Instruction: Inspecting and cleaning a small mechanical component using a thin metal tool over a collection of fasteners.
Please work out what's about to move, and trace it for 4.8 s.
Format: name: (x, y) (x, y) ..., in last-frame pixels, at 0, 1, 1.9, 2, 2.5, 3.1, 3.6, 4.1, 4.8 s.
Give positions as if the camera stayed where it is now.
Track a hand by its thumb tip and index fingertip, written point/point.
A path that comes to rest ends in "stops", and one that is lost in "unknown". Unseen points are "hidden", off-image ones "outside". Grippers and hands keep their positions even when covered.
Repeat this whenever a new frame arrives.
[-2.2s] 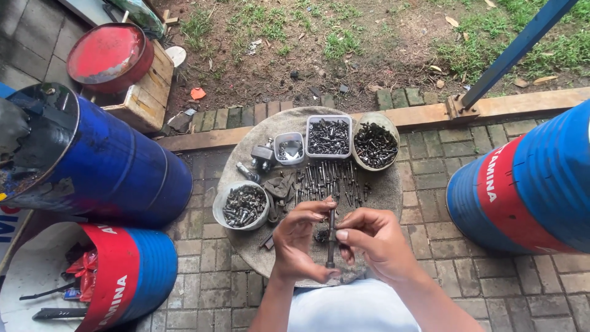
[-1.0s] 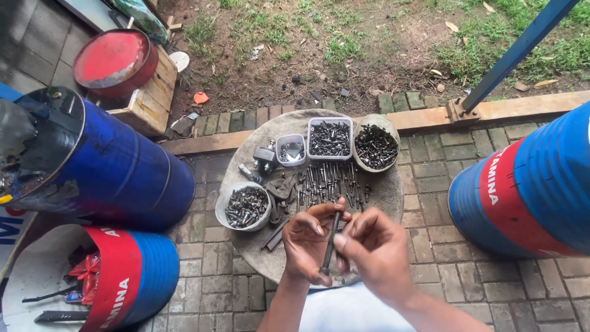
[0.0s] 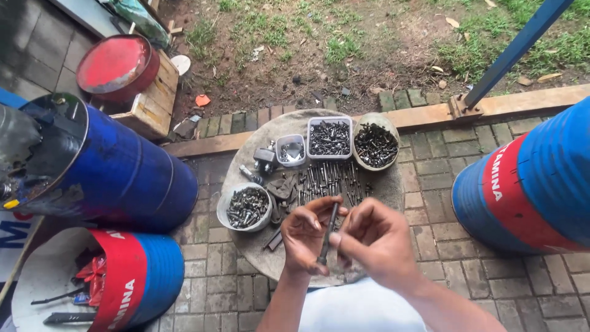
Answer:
long dark steel bolt: (329, 233) (328, 249) (331, 248) (331, 248) (311, 239) (318, 236) (320, 237) (323, 238) (340, 244)
left hand: (330, 272)/(319, 227) (330, 294)/(317, 227) (341, 287)/(328, 232) (342, 288)/(328, 232) (309, 279)/(309, 214) (306, 273)/(324, 221) (310, 278)/(325, 220) (316, 279)/(326, 218) (354, 281)/(340, 218)
right hand: (337, 241)/(354, 234) (348, 239)/(336, 241) (339, 229)/(338, 234) (339, 228)/(338, 234) (336, 233)/(329, 220) (327, 245)/(326, 242) (324, 256)/(326, 250) (329, 255)/(332, 246) (344, 235)/(348, 241)

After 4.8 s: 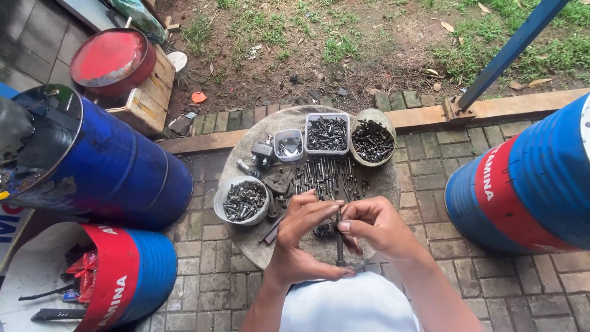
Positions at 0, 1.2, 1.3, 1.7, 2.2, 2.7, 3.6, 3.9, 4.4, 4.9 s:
long dark steel bolt: (339, 237) (325, 238) (324, 235) (325, 236) (334, 242) (351, 246) (365, 243) (362, 242) (360, 241) (351, 233)
left hand: (353, 273)/(340, 210) (333, 280)/(320, 214) (331, 276)/(318, 213) (330, 284)/(318, 220) (343, 286)/(328, 229) (359, 289)/(344, 229) (376, 285)/(356, 225) (372, 283)/(353, 225) (367, 282)/(350, 225) (361, 276)/(344, 216)
right hand: (343, 229)/(347, 234) (337, 228)/(336, 220) (327, 261)/(323, 253) (334, 240)/(334, 230) (343, 237)/(343, 233) (360, 229)/(358, 224) (374, 253)/(369, 245) (370, 262)/(367, 251) (372, 250)/(368, 241) (366, 238)/(362, 232)

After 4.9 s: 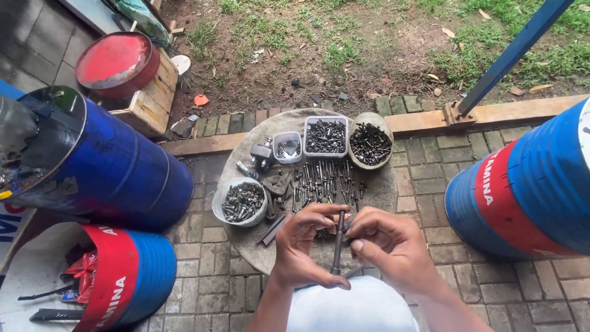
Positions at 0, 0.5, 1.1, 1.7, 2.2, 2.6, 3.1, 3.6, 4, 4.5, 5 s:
long dark steel bolt: (338, 243) (327, 236) (335, 238) (333, 240) (331, 240) (329, 240) (328, 242) (333, 240) stops
small thin metal cleaning tool: (348, 241) (344, 229) (346, 227) (336, 221) (334, 218) hidden hidden hidden hidden hidden hidden
left hand: (347, 285)/(332, 226) (336, 279)/(319, 218) (341, 278)/(330, 216) (341, 277)/(330, 213) (339, 275)/(330, 214) (336, 272)/(326, 219) (336, 272)/(326, 222) (342, 272)/(325, 224) (343, 271)/(325, 223) (343, 267)/(317, 229) (346, 265)/(318, 231)
right hand: (354, 247)/(350, 242) (348, 238)/(350, 227) (349, 237)/(347, 231) (347, 238)/(334, 230) (346, 242)/(333, 229) (340, 252)/(327, 245) (339, 244)/(326, 239) (340, 232)/(332, 228) (340, 246)/(339, 237) (338, 248)/(336, 238) (338, 248)/(329, 251)

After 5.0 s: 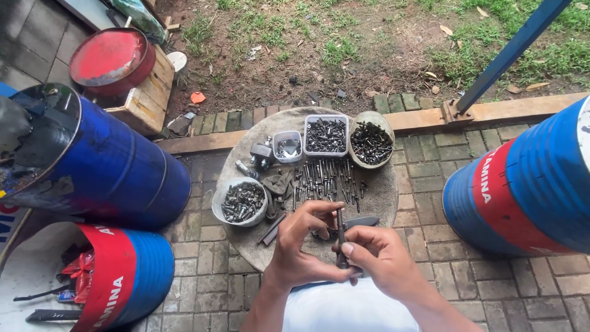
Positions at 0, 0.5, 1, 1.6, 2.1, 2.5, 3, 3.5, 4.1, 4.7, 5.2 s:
long dark steel bolt: (341, 238) (340, 237) (337, 233) (334, 238) (271, 225) (266, 232) (273, 225) (285, 224) (280, 231) (279, 229) (257, 234)
dirty grey rag: (277, 185) (277, 185) (277, 185) (277, 185) (277, 185) (283, 189) (261, 250) (275, 220) (267, 245) (276, 238) (283, 262)
left hand: (355, 268)/(327, 234) (353, 267)/(326, 240) (350, 264)/(330, 223) (350, 269)/(331, 227) (293, 248)/(264, 215) (292, 250)/(256, 212) (284, 240)/(266, 207) (296, 245)/(277, 214) (290, 261)/(264, 221) (290, 252)/(273, 224) (266, 266)/(244, 223)
right hand: (346, 251)/(337, 253) (345, 237)/(340, 256) (344, 236)/(334, 243) (335, 233)/(331, 251) (301, 215)/(305, 223) (289, 208)/(290, 209) (287, 237)/(287, 225) (286, 212)/(288, 207) (282, 244)/(272, 219) (284, 227)/(294, 224) (286, 242)/(299, 231)

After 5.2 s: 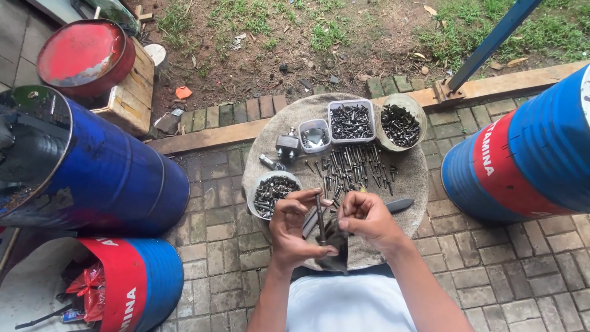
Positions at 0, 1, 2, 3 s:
long dark steel bolt: (321, 219) (348, 195) hidden hidden
dirty grey rag: (335, 247) (315, 191) stops
small thin bolt: hidden hidden (349, 194) (362, 195)
left hand: (334, 252)/(305, 210) (362, 213)/(358, 200) (346, 199)/(345, 193) (365, 201)/(361, 183)
right hand: (341, 226)/(350, 214) (367, 177)/(344, 172) (352, 197)/(349, 196) (368, 206)/(366, 201)

